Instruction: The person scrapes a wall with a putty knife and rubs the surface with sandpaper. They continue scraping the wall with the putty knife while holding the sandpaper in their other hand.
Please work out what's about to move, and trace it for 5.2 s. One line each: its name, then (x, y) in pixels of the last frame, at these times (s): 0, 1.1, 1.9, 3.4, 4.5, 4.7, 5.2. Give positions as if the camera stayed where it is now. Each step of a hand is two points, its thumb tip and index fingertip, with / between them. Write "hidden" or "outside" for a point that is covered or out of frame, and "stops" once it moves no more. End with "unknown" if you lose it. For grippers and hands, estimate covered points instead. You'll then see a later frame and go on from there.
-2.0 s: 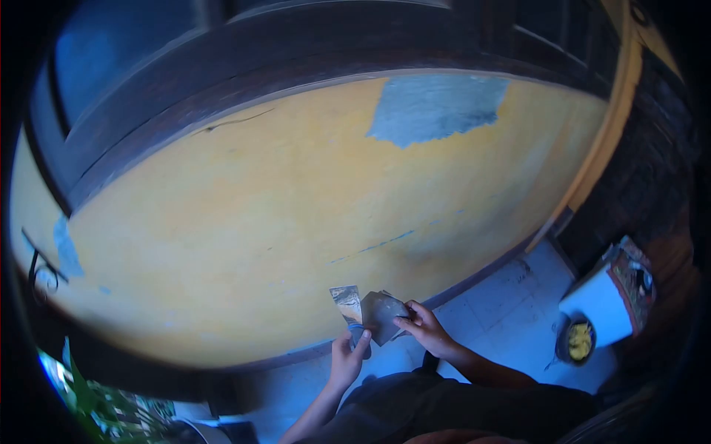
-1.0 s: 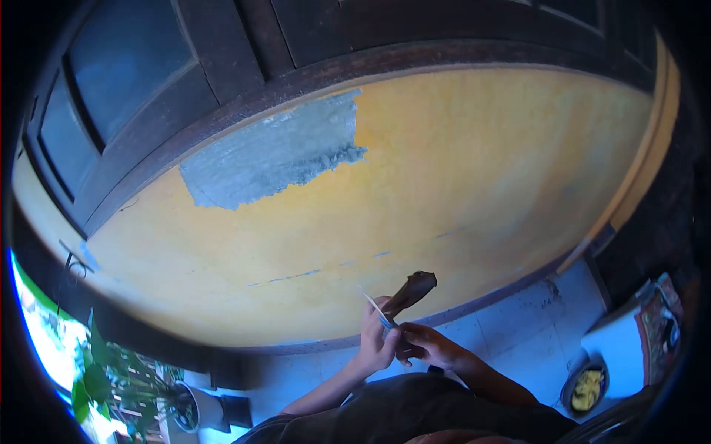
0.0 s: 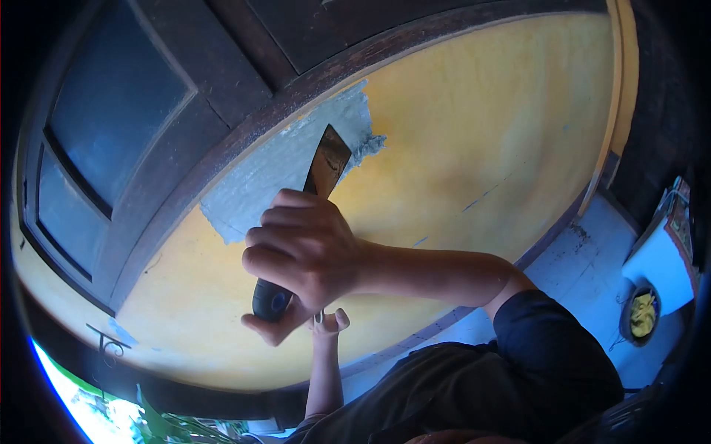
putty knife with dark handle: (311, 198) (352, 169) (334, 139) (341, 150) (351, 128) (358, 120) (356, 119)
folded sheet of sandpaper: (319, 317) (330, 315) (327, 296) (329, 303) (332, 306) (331, 308) (330, 299)
left hand: (339, 310)/(309, 294) (338, 299)/(303, 281) (345, 297)/(314, 282) (348, 297)/(316, 279) (343, 299)/(311, 281) (343, 297)/(311, 280) (349, 297)/(318, 280)
right hand: (247, 315)/(277, 271) (274, 273)/(312, 242) (232, 259)/(276, 217) (264, 267)/(298, 229) (273, 259)/(313, 216) (272, 253)/(313, 210) (256, 241)/(304, 206)

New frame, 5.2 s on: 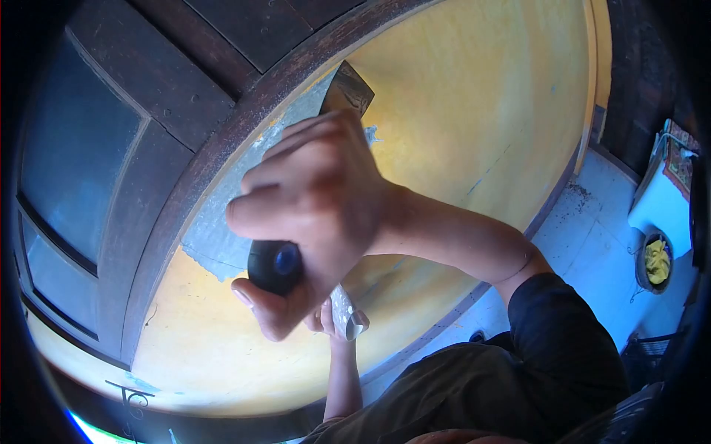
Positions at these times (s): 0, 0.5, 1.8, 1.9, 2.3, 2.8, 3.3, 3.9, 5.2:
putty knife with dark handle: (339, 109) (344, 107) (338, 142) (349, 123) (338, 145) (339, 133) (345, 92) (354, 83) (344, 120)
left hand: (364, 307)/(328, 297) (362, 307)/(328, 298) (353, 309)/(316, 298) (349, 308)/(314, 295) (356, 308)/(320, 297) (353, 308)/(317, 296) (354, 307)/(316, 294) (365, 308)/(328, 298) (356, 309)/(322, 299)
right hand: (244, 288)/(295, 231) (246, 292)/(297, 232) (273, 308)/(317, 256) (274, 297)/(320, 244) (274, 307)/(318, 256) (275, 308)/(320, 250) (274, 313)/(315, 253) (249, 282)/(305, 222) (268, 301)/(312, 247)

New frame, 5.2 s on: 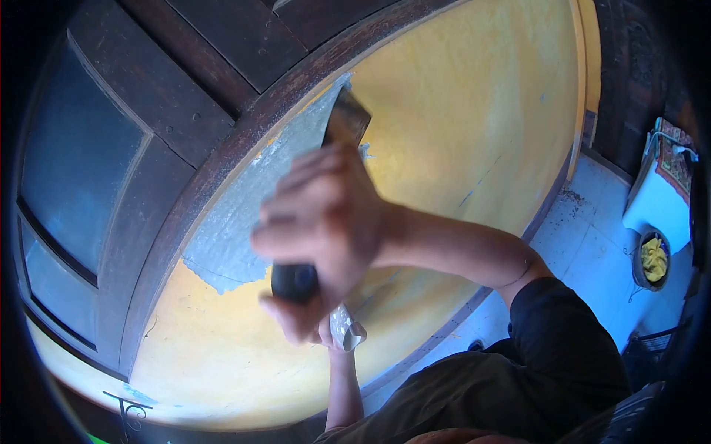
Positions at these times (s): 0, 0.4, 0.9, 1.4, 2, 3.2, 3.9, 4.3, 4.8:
putty knife with dark handle: (339, 139) (358, 117) (355, 124) (356, 139) (527, 279) hidden (536, 364) (567, 357) (561, 288)
folded sheet of sandpaper: (344, 329) (346, 333) (345, 332) (362, 336) (401, 344) (361, 441) (386, 423) (382, 391) (375, 319)
left hand: (354, 321)/(320, 312) (344, 318)/(311, 306) (355, 320)/(320, 308) (382, 319)/(337, 318) (425, 354)/(402, 349) outside (408, 438)/(391, 429) (403, 407)/(386, 395) (398, 336)/(377, 321)
right hand: (270, 310)/(310, 259) (280, 284)/(337, 233) (289, 286)/(332, 239) (312, 293)/(340, 242) (498, 292)/(512, 286) (532, 366)/(541, 361) (526, 372)/(535, 371) (559, 363)/(566, 366) (552, 293)/(557, 297)

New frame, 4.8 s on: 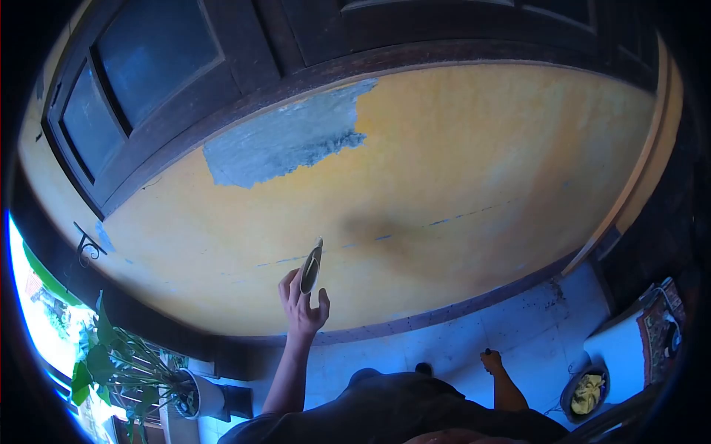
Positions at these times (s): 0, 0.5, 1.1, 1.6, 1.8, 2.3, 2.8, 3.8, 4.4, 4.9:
putty knife with dark handle: (489, 355) (488, 331) (371, 145) (329, 128) (334, 120) (337, 121) (336, 128) (333, 137) (335, 125) (335, 123)
folded sheet of sandpaper: (311, 266) (308, 254) (244, 240) (244, 247) (245, 244) (245, 244) (249, 246) stops
left hand: (320, 291)/(310, 267) (322, 277)/(308, 257) (274, 258)/(250, 255) (271, 240)/(263, 238) (272, 252)/(247, 235) (276, 255)/(248, 233) (285, 257)/(250, 236) (279, 253)/(252, 230) (281, 258)/(250, 235) (280, 258)/(251, 237)
right hand: (479, 355)/(480, 361) (477, 311)/(483, 323) (296, 236)/(338, 207) (243, 193)/(283, 175) (250, 185)/(288, 168) (257, 186)/(293, 168) (265, 197)/(298, 176) (260, 205)/(294, 183) (262, 198)/(303, 175) (260, 198)/(303, 175)

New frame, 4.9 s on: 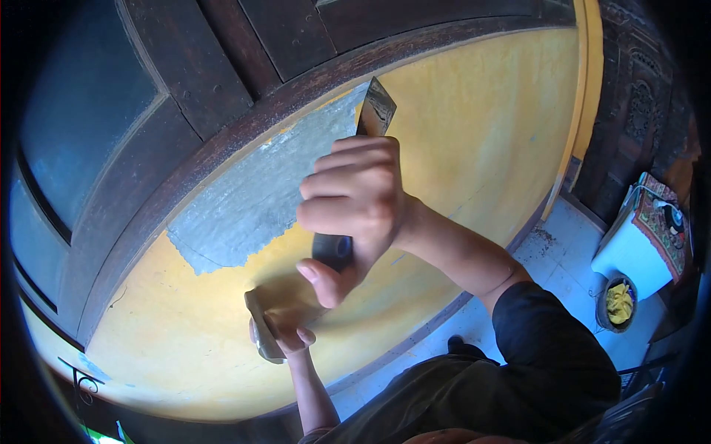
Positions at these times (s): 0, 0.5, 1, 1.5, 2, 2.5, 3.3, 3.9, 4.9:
putty knife with dark handle: (367, 139) (367, 138) (366, 143) (358, 171) (347, 184) (337, 202) (341, 196) (360, 172) hidden
left hand: (298, 327)/(256, 317) (297, 326)/(256, 314) (297, 326)/(256, 315) (297, 327)/(256, 316) (303, 325)/(256, 315) (304, 326)/(261, 311) (303, 324)/(263, 317) (301, 321)/(260, 310) (387, 433)/(383, 432)
right hand: (297, 277)/(337, 223) (306, 270)/(342, 227) (313, 271)/(347, 228) (318, 293)/(348, 250) (303, 317)/(336, 266) (290, 320)/(321, 279) (300, 315)/(328, 276) (317, 292)/(349, 252) (540, 376)/(539, 374)

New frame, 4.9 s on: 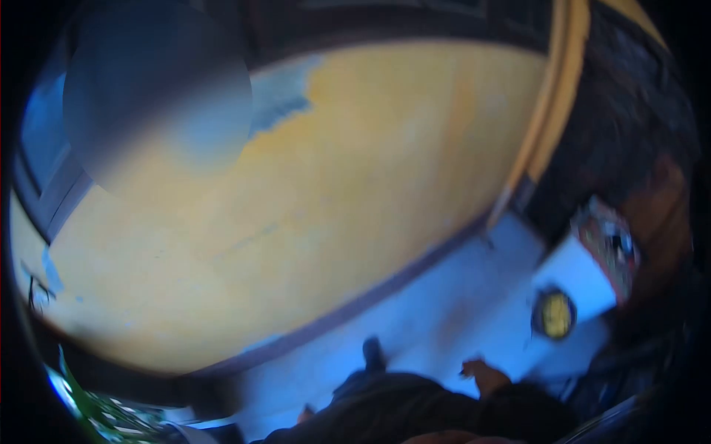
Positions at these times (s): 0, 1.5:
left hand: (309, 394)/(306, 395) outside/(237, 442)
right hand: (465, 362)/(465, 361) (248, 352)/(256, 351)

